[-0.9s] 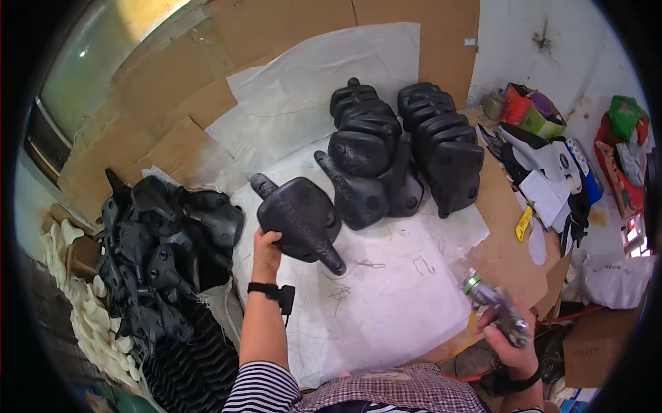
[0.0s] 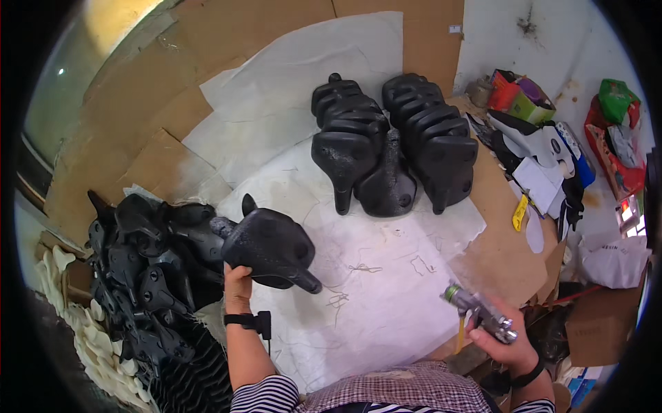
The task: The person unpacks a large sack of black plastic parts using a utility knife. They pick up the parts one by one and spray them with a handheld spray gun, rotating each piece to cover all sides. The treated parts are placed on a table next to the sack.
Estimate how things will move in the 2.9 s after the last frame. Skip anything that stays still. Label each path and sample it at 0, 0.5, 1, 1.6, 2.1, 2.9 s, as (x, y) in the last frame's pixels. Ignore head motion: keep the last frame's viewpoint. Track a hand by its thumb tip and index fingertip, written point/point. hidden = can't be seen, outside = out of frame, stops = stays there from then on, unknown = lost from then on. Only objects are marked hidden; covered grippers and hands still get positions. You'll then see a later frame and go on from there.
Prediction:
metal spray gun: (481, 313) (465, 308) (465, 303) (497, 313) (504, 300) (486, 301)
bunch of black plastic saddle-shaped parts: (268, 248) (325, 173) (120, 174) hidden hidden hidden
bunch of black plastic saddle-shaped parts: (387, 184) (387, 184) (387, 184) (398, 190) (386, 175) (270, 169)
left hand: (248, 270)/(245, 243) (293, 173)/(306, 153) (113, 208)/(115, 204) (374, 210)/(371, 200) (354, 192)/(353, 183) (242, 186)/(236, 175)
right hand: (473, 336)/(477, 300) (457, 329)/(461, 298) (457, 326)/(461, 293) (489, 331)/(494, 304) (497, 318)/(501, 290) (477, 326)/(486, 283)

